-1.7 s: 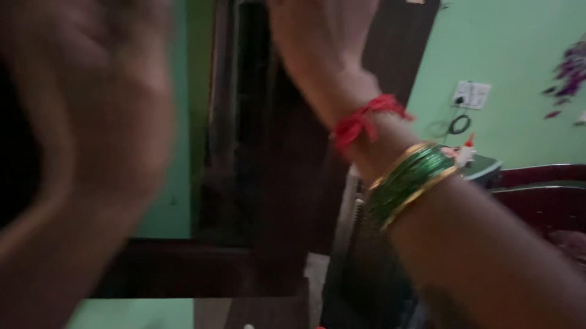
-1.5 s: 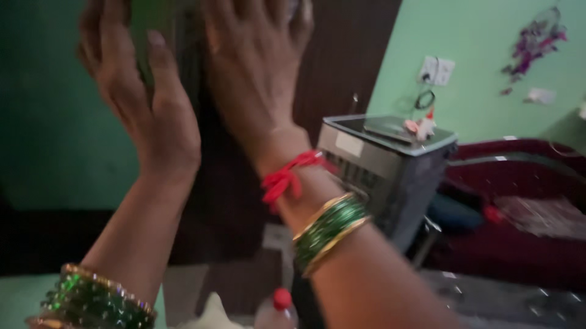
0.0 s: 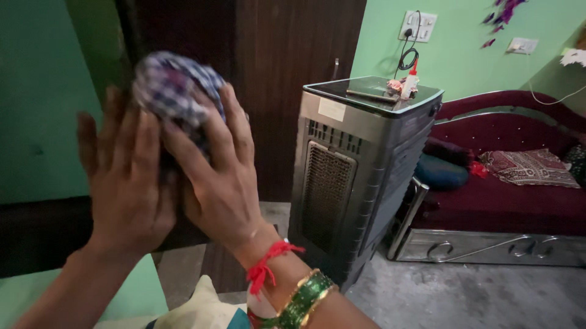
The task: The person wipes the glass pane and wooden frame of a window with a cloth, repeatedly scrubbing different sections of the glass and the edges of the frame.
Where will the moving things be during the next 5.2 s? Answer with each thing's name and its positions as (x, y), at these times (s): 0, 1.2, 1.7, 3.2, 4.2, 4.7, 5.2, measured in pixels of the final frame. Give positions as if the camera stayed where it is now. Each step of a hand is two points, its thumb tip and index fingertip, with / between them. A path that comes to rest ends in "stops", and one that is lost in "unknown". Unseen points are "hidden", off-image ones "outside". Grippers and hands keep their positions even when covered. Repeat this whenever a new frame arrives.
blue and white checkered cloth: (179, 96) (200, 129) (170, 117) (139, 119) (147, 127) outside (122, 132)
left hand: (175, 157)/(145, 108) (192, 165)/(164, 112) (197, 170)/(123, 126) (188, 169)/(177, 120) (173, 177)/(163, 130) (32, 163)/outside (157, 173)/(151, 133)
right hand: (178, 157)/(163, 120) (198, 177)/(171, 136) (182, 175)/(153, 144) (214, 127)/(222, 68) (215, 122)/(227, 72) (205, 129)/(170, 74) (162, 144)/(135, 87)

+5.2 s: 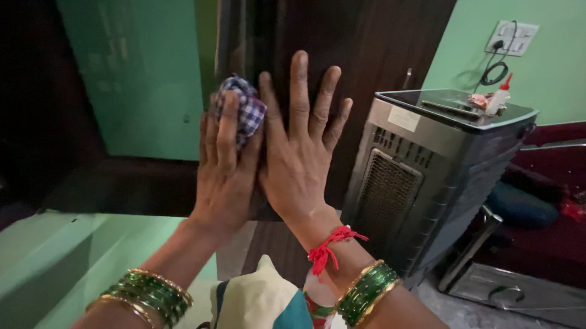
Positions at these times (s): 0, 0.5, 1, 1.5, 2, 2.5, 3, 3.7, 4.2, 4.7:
blue and white checkered cloth: (240, 111) (78, 107) (224, 101) (77, 102) (211, 103) (108, 105) (210, 102) (201, 99) (107, 69) (163, 88)
left hand: (258, 152)/(265, 115) (119, 141)/(91, 101) (241, 141)/(242, 103) (111, 135)/(74, 96) (214, 146)/(221, 103) (143, 146)/(104, 102) (209, 147)/(220, 107) (212, 148)/(206, 98) (151, 124)/(122, 71) (200, 143)/(175, 89)
right hand: (272, 126)/(266, 73) (281, 135)/(251, 84) (266, 139)/(249, 94) (273, 148)/(236, 98) (268, 146)/(240, 97) (273, 148)/(235, 100) (265, 147)/(235, 99) (268, 143)/(234, 93) (264, 146)/(231, 102) (255, 143)/(234, 100)

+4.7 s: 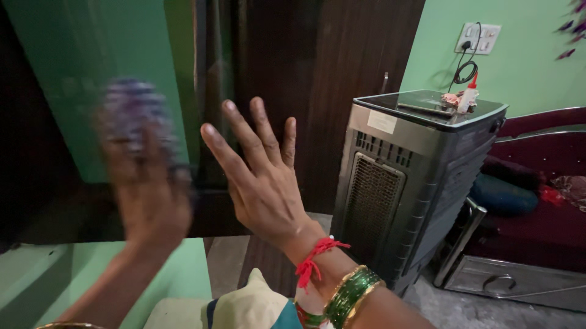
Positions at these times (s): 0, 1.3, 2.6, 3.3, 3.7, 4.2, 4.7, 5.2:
blue and white checkered cloth: (137, 119) (265, 130) (207, 178) (207, 161) (227, 217) (146, 209) (174, 210) (168, 219)
left hand: (180, 169)/(150, 120) (232, 167)/(218, 116) (178, 172)/(192, 135) (219, 174)/(211, 121) (224, 210)/(211, 159) (131, 192)/(102, 148) (158, 185)/(155, 147) (155, 196)/(137, 157)
right hand: (233, 167)/(207, 128) (281, 166)/(255, 156) (228, 225)/(198, 207) (225, 208)/(211, 173) (228, 215)/(205, 181) (225, 167)/(205, 132) (236, 160)/(200, 125) (222, 171)/(185, 138)

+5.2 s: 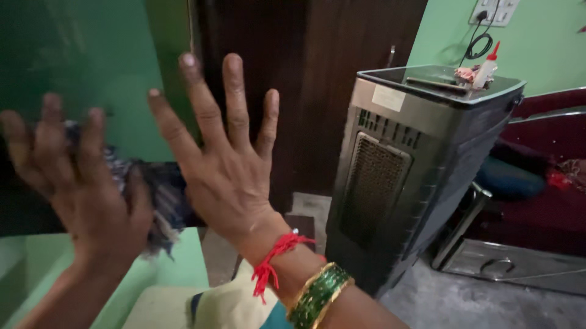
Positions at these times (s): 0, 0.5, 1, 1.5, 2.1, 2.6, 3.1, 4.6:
blue and white checkered cloth: (142, 192) (38, 148) (61, 135) (25, 134) (13, 138) (11, 130) (111, 129) (247, 86)
left hand: (127, 165)/(98, 114) (34, 146)/outside (48, 113)/(36, 65) (30, 132)/outside outside outside (119, 167)/(64, 98) (246, 197)/(220, 126)
right hand: (206, 136)/(157, 91) (211, 140)/(163, 100) (188, 149)/(153, 116) (168, 181)/(137, 152) (159, 192)/(130, 171) (160, 199)/(132, 178) (136, 214)/(101, 139) (246, 108)/(247, 77)

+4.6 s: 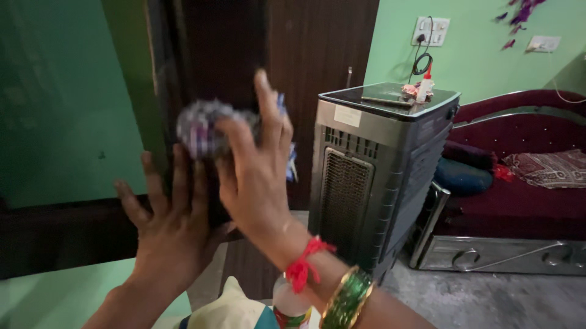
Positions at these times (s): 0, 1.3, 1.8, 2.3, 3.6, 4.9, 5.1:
blue and white checkered cloth: (220, 130) (203, 78) (201, 120) (201, 206) outside outside outside
left hand: (230, 223)/(200, 163) (201, 179)/(175, 98) (146, 172)/(141, 93) (116, 152)/(133, 113) (22, 172)/outside (15, 214)/outside (41, 221)/outside
right hand: (221, 147)/(219, 123) (232, 109)/(216, 88) (225, 143)/(200, 130) (222, 228)/(206, 223) (184, 187)/(150, 160) (175, 221)/(149, 194) (176, 219)/(140, 189)

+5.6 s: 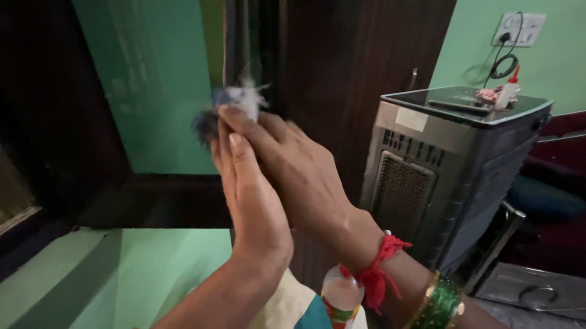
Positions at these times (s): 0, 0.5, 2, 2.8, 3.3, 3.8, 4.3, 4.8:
blue and white checkered cloth: (227, 111) outside (273, 62) (351, 67) (350, 36) (274, 62) (272, 63) (295, 80)
left hand: (231, 139)/(223, 111) (204, 116)/(164, 62) (199, 137)/(144, 85) (274, 163)/(268, 67) (269, 165)/(263, 71) (263, 169)/(256, 82) (279, 117)/(235, 14) (298, 154)/(299, 87)
right hand: (249, 159)/(231, 109) (273, 60)/outside (288, 109)/(274, 93) (344, 108)/(363, 53) (337, 79)/(356, 21) (302, 97)/(279, 77) (289, 103)/(289, 52) (332, 87)/(332, 69)

